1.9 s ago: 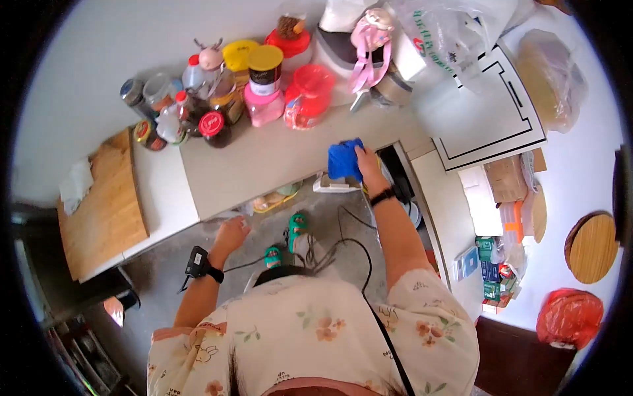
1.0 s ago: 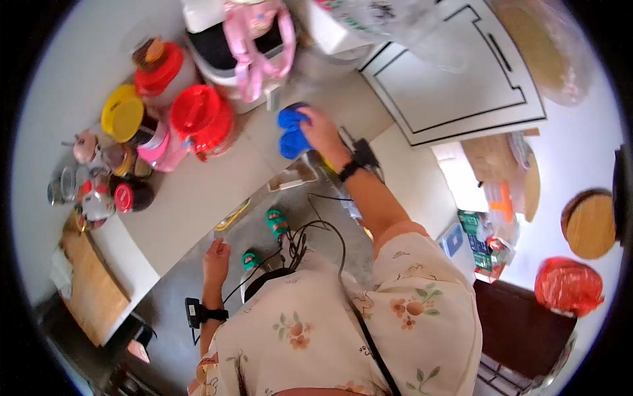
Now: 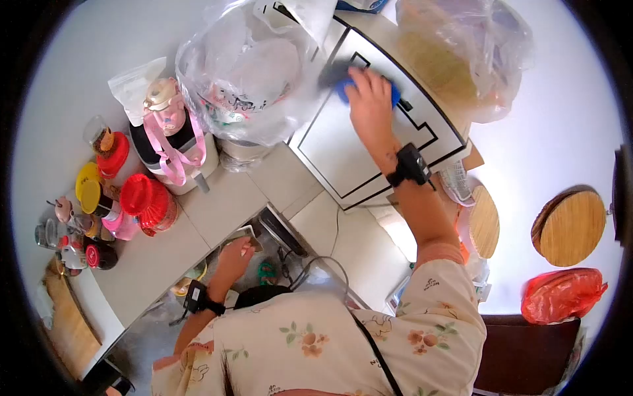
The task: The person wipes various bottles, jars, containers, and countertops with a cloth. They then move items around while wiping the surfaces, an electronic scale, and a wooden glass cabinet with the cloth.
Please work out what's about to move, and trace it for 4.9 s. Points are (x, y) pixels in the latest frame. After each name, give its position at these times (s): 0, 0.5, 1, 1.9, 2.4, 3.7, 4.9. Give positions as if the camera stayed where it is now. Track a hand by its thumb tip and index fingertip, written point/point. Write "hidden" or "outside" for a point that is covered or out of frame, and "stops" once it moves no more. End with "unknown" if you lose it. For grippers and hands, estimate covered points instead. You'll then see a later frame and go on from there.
blue cleaning cloth: (366, 87) (404, 88) (419, 101) (370, 23) hidden (393, 40) (473, 109)
large knotted clear bag of round trays: (463, 54) (463, 54) (463, 54) (463, 54) (456, 70) (465, 59) (552, 143)
left hand: (253, 248)/(251, 239) (274, 233)/(272, 223) (309, 227)/(310, 210) (381, 42)/(371, 30) (389, 29)/(383, 20) (391, 49)/(387, 41) (471, 112)/(467, 105)
right hand: (353, 93)/(352, 87) (418, 110)/(415, 97) (418, 116)/(416, 102) (457, 130)/(461, 120) (454, 124)/(458, 112) (508, 93)/(517, 85) (559, 205)/(568, 207)

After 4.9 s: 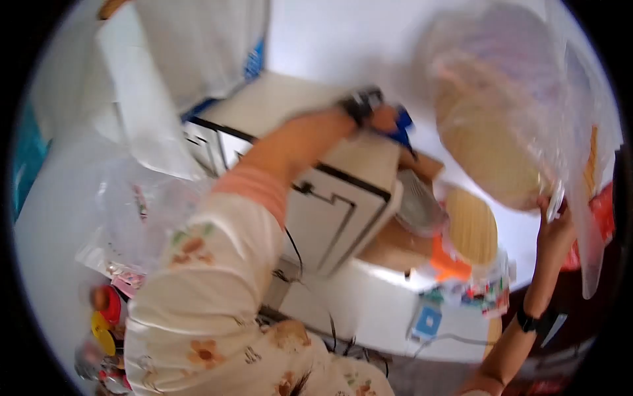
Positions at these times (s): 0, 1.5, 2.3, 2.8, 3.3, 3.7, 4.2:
blue cleaning cloth: (400, 126) (364, 218) (333, 251) (389, 311) (436, 321) (453, 337) (451, 351)
large knotted clear bag of round trays: (506, 114) (349, 122) hidden hidden (353, 114) stops
pale lavender lattice basket: (418, 205) (418, 205) (418, 205) (418, 205) (418, 204) (441, 186) (474, 226)
left hand: (398, 132)/(391, 124) (342, 242)/(348, 223) (331, 268)/(346, 254) (382, 319)/(395, 294) (419, 217)/(414, 217) (443, 210)/(441, 201) (477, 253)/(494, 236)
right hand: (545, 196)/(558, 190) (380, 153)/(395, 108) (440, 309)/(445, 297) (386, 318)/(379, 305) (444, 329)/(439, 318) (457, 343)/(456, 332) (455, 357)/(455, 347)

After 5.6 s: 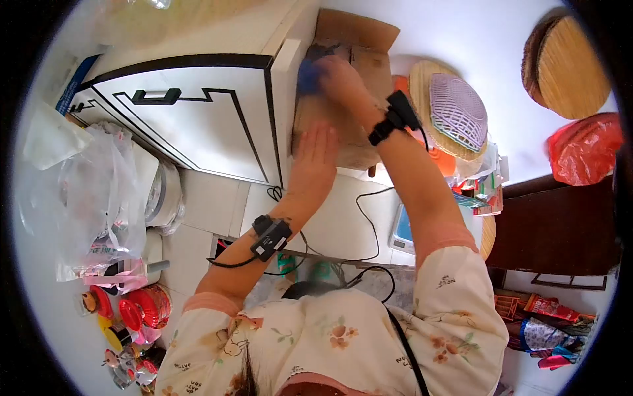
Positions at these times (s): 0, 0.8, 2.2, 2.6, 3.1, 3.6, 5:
blue cleaning cloth: (315, 71) (366, 208) (331, 243) (370, 280) (425, 250) (424, 244) (421, 251)
left hand: (328, 159)/(328, 131) (333, 164)/(337, 136) (267, 274)/(266, 261) (386, 258)/(384, 249) (411, 245)/(388, 237) (400, 243)/(383, 238) (376, 262)/(373, 264)
right hand: (323, 75)/(314, 63) (389, 210)/(387, 197) (335, 265)/(331, 251) (387, 291)/(385, 281) (434, 266)/(438, 254) (433, 256)/(437, 241) (489, 167)/(488, 164)

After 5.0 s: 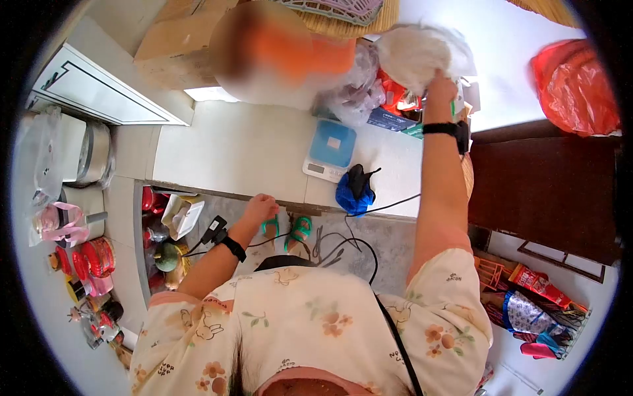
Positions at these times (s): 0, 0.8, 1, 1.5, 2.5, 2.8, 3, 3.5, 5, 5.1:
clear zip bag of flatbread: (422, 56) (295, 195) (130, 204) hidden hidden hidden hidden hidden hidden hidden
small red and cream food packet: hidden hidden hidden hidden hidden hidden hidden (380, 63) (446, 67) (449, 76)
left hand: (274, 198)/(274, 201) (261, 228)/(263, 210) (141, 244)/(147, 231) unknown
right hand: (435, 78)/(436, 76) (363, 200)/(361, 181) (294, 197)/(288, 179) (195, 182)/(195, 174) (201, 169)/(208, 162) (228, 172)/(233, 167) (232, 172)/(238, 169) (281, 178)/(282, 177) (439, 77)/(441, 76) (438, 85)/(441, 83)

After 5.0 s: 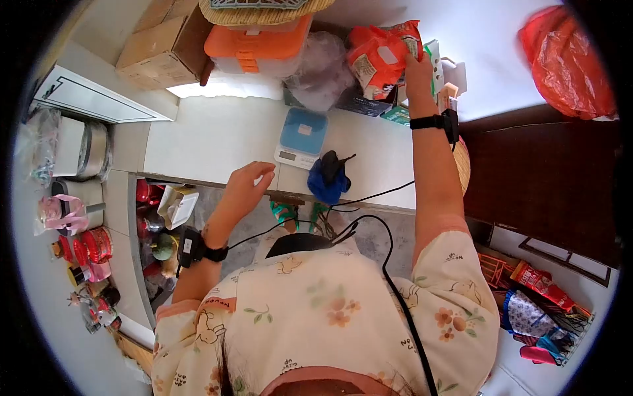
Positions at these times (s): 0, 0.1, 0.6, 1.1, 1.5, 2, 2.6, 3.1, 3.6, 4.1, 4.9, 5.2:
large orange-red food bag: (375, 61) (375, 61) (351, 67) (348, 79) (304, 96) (214, 148) (225, 135) stops
small red and cream food packet: (408, 40) (406, 47) (420, 72) (455, 82) (446, 81) (428, 68) (375, 130) (422, 134) (438, 131) (440, 130) (438, 131) (432, 136)
crumpled translucent plastic bag: (321, 71) (321, 71) (321, 71) (321, 71) (321, 71) (321, 71) (321, 71) (331, 62) (331, 46) (339, 49) (341, 45) (326, 50)
left hand: (270, 174)/(271, 166) (280, 171)/(281, 164) (364, 93)/(344, 71) (341, 102)/(341, 90) (273, 136)/(270, 123) (227, 171)/(227, 174) (344, 118)/(323, 89) (329, 89)/(335, 75) (324, 49)/(321, 45) (334, 20)/(334, 9) (360, 69)/(358, 51) (315, 72)/(312, 58)
right hand: (405, 53)/(410, 52) (401, 60)/(407, 59) (404, 85)/(400, 76) (458, 85)/(457, 77) (458, 85)/(456, 76) (447, 72)/(445, 60) (366, 128)/(360, 121) (398, 150)/(395, 149) (408, 148)/(407, 147) (411, 152)/(408, 150) (411, 152)/(410, 152) (409, 157)/(408, 157)

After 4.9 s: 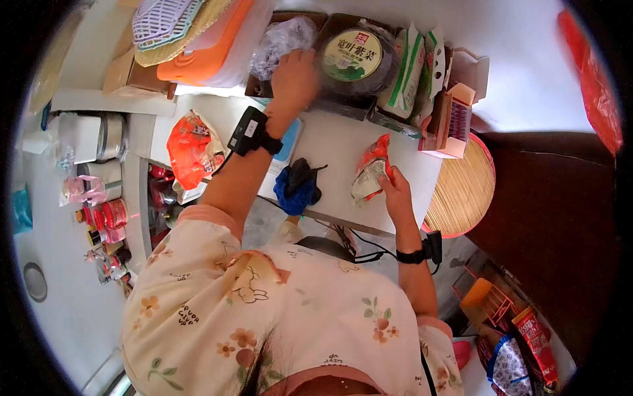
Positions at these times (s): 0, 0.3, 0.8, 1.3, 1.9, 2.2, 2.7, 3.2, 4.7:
small red and cream food packet: (371, 170) (371, 175) (363, 171) (358, 169) (357, 169) (358, 170) (355, 172) (355, 173) (365, 176)
crumpled translucent plastic bag: (285, 45) (289, 46) (296, 38) (291, 26) (285, 45) stops
small pink-red sachet: hidden hidden hidden hidden hidden hidden hidden (248, 95) (190, 145)
round seaweed pack with green label: (354, 56) (354, 56) (354, 56) (354, 56) (354, 56) (354, 56) (354, 56) (354, 56) (353, 42)
left hand: (314, 69)/(311, 47) (278, 74)/(275, 57) (277, 14)/(278, 18) (283, 15)/(279, 16) (289, 78)/(283, 74) (290, 82)/(289, 81) (293, 86)/(292, 83) (238, 110)/(241, 104) (358, 49)/(341, 44)
right hand: (380, 177)/(380, 176) (379, 181)/(379, 181) (374, 175)/(373, 170) (370, 171)/(367, 165) (367, 173)/(365, 166) (368, 174)/(365, 167) (366, 177)/(363, 167) (363, 175)/(361, 172) (375, 185)/(374, 184)

